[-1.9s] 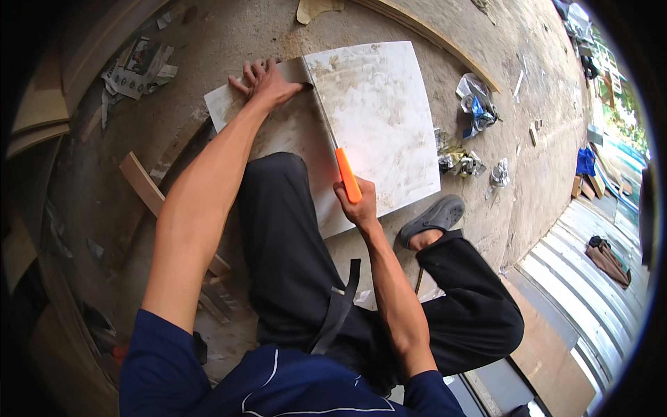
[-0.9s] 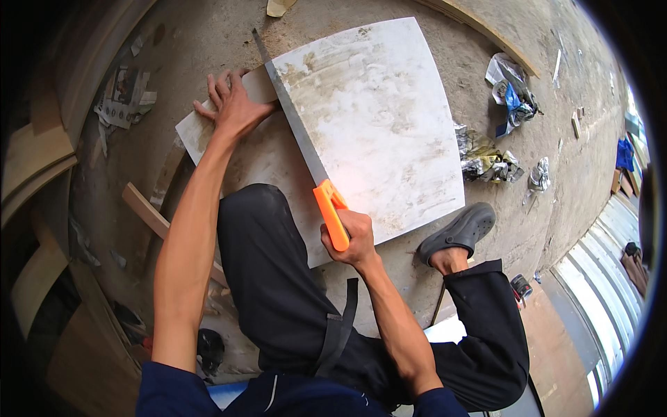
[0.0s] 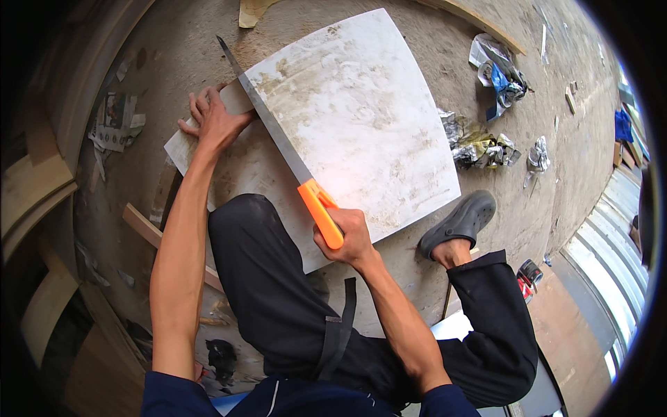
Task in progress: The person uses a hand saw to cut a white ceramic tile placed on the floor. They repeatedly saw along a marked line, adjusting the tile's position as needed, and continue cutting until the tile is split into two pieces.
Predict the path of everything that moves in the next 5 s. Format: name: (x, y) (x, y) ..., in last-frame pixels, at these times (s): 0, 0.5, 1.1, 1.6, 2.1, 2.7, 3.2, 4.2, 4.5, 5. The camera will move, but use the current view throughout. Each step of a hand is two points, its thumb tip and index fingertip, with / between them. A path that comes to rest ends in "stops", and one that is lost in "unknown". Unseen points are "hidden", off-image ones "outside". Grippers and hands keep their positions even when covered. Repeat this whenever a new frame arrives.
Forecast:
hand saw with orange handle: (293, 160) (291, 158) (294, 165) (293, 165) (295, 169) (302, 158) (324, 160) (295, 150) (290, 153) (290, 158)
left hand: (257, 112)/(216, 88) (257, 112)/(215, 89) (255, 111)/(214, 88) (246, 99)/(214, 88) (246, 92)/(218, 86) (256, 84)/(228, 83) (265, 70)/(241, 79) (252, 75)/(235, 77) stops
right hand: (317, 232)/(324, 230) (315, 229)/(325, 228) (316, 235)/(326, 233) (318, 235)/(324, 235) (321, 241)/(326, 240) (330, 231)/(337, 237) (340, 241)/(346, 247) (323, 221)/(335, 227) (316, 222)/(330, 232) (317, 230)/(330, 241)

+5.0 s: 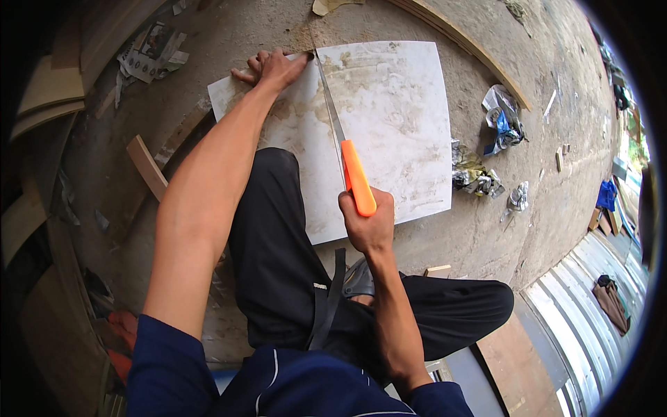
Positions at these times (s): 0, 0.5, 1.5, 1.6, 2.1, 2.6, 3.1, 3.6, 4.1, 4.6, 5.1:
hand saw with orange handle: (339, 128) (345, 136) (331, 101) (336, 112) (344, 121) (338, 115) (337, 113) (336, 126) (358, 141) (375, 158) (373, 167)
stained white tile: (337, 138) (339, 136) (340, 137) (341, 137) (339, 137) (336, 136) (336, 137) (339, 138) (345, 147) (362, 162) (361, 163)
left hand: (310, 56)/(285, 52) (311, 53)/(288, 51) (308, 57)/(286, 50) (308, 59)/(286, 51) (308, 59)/(283, 48) (305, 48)/(288, 46) (303, 48)/(292, 52) (278, 65)/(230, 61) (272, 104)/(221, 108) (283, 100)/(251, 105) (327, 74)/(302, 66)
right hand: (344, 195)/(351, 208) (352, 203)/(359, 217) (332, 160)/(343, 173) (339, 173)/(349, 185) (349, 180)/(357, 193) (343, 176)/(351, 188) (341, 172)/(348, 184) (341, 180)/(349, 189) (359, 199)/(367, 207) (370, 216)/(373, 224) (368, 218)/(370, 225)

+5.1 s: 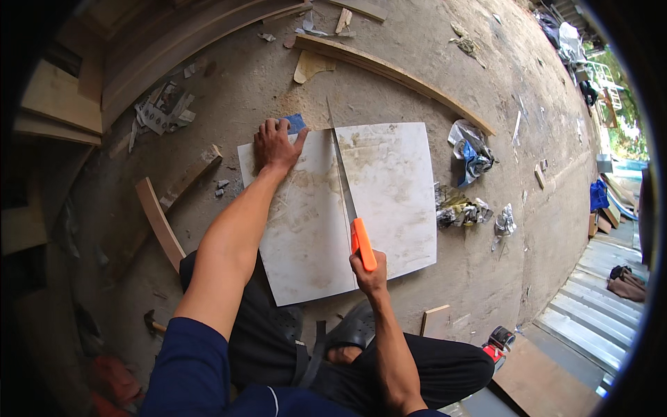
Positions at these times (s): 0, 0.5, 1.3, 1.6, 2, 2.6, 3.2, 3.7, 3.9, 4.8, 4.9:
hand saw with orange handle: (351, 207) (350, 201) (340, 180) (344, 178) (337, 181) (334, 175) (326, 172) (328, 171) (339, 172) (350, 176) (364, 174)
stained white tile: (342, 208) (343, 203) (333, 189) (333, 189) (333, 187) (331, 185) (324, 183) (326, 183) (337, 184) (335, 183) (352, 183)
left hand: (307, 131)/(286, 126) (270, 111)/(254, 124) (255, 98)/(247, 114) (253, 100)/(245, 115) (271, 110)/(255, 121) (262, 112)/(256, 115) (285, 109)/(273, 117) (291, 117)/(280, 117) (300, 111)/(280, 114) (264, 126)/(251, 143) (280, 120)/(271, 136)
right hand: (352, 255)/(355, 262) (354, 249)/(356, 255) (346, 231)/(351, 242) (355, 231)/(358, 242) (341, 233)/(346, 243) (341, 227)/(346, 236) (335, 223)/(344, 233) (336, 224)/(344, 236) (347, 224)/(355, 236) (364, 229)/(368, 236) (373, 225)/(376, 233)

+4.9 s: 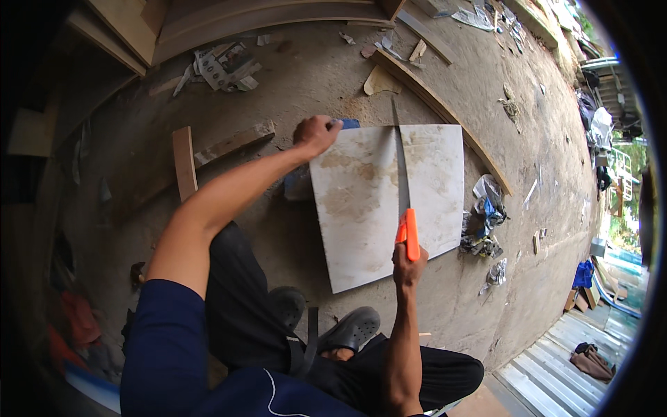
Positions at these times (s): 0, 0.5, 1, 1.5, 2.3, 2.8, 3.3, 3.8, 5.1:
hand saw with orange handle: (404, 197) (404, 189) (398, 186) (397, 188) (385, 182) (377, 183) (373, 187) (386, 197) (383, 201)
stained white tile: (392, 201) (396, 206) (398, 206) (401, 208) (374, 202) (375, 199) (374, 196) (374, 208) (378, 205)
left hand: (344, 123)/(328, 134) (335, 204)/(307, 164) (292, 200)/(303, 161) (322, 194)/(295, 190) (282, 165)/(276, 194) (281, 166)/(269, 169) (287, 184)/(274, 187) (296, 199)/(281, 188) (331, 194)/(321, 170)
right hand: (399, 243)/(399, 251) (401, 231)/(402, 243) (388, 230)/(390, 242) (386, 229)/(388, 243) (373, 228)/(375, 239) (367, 231)/(369, 241) (363, 238)/(368, 250) (377, 246)/(381, 261) (376, 248)/(380, 257)

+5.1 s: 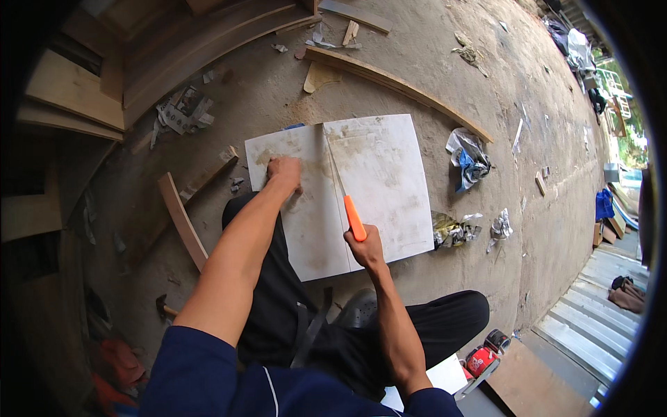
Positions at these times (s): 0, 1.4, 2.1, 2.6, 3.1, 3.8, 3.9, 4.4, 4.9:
hand saw with orange handle: (343, 189) (334, 183) (336, 182) (345, 191) (356, 187) (441, 171) (441, 170) (441, 164) (443, 157)
left hand: (301, 195)/(288, 175) (307, 151)/(280, 135) (305, 151)/(280, 124) (308, 154)/(288, 121) (318, 151)/(303, 122) (319, 150)/(297, 119) (318, 149)/(296, 119) (318, 146)/(293, 118) (315, 142)/(287, 120)
right hand: (347, 234)/(354, 241) (338, 229)/(343, 240) (339, 230)/(345, 239) (348, 236)/(353, 246) (361, 236)/(363, 245) (416, 197)/(428, 205) (417, 198)/(427, 205) (423, 195)/(432, 196) (423, 186)/(430, 185)

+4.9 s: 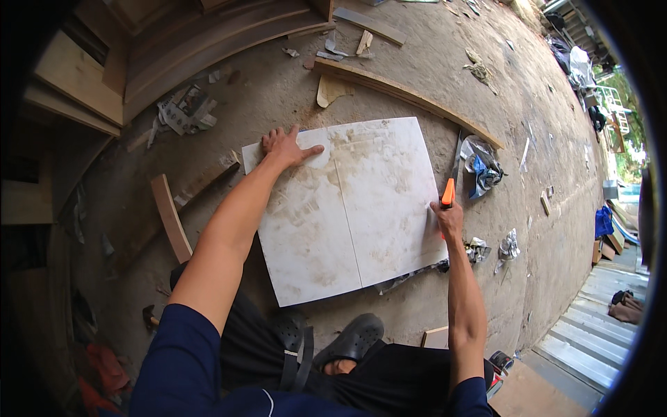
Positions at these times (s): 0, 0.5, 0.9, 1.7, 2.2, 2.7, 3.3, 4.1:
hand saw with orange handle: (454, 172) (451, 179) (346, 168) (345, 172) (348, 194) (348, 193) (344, 186) (348, 201)
left hand: (322, 151)/(292, 126) (323, 151)/(294, 127) (322, 156)/(293, 135) (318, 158)/(303, 138) (320, 161)/(301, 145) (317, 146)/(297, 138) (321, 151)/(296, 133) (311, 159)/(294, 130)
right hand: (433, 202)/(440, 201) (439, 215)/(436, 217) (353, 212)/(361, 227) (348, 212)/(357, 229) (348, 232)/(359, 247) (347, 233)/(357, 247) (344, 231)/(352, 240) (348, 245)/(355, 254)

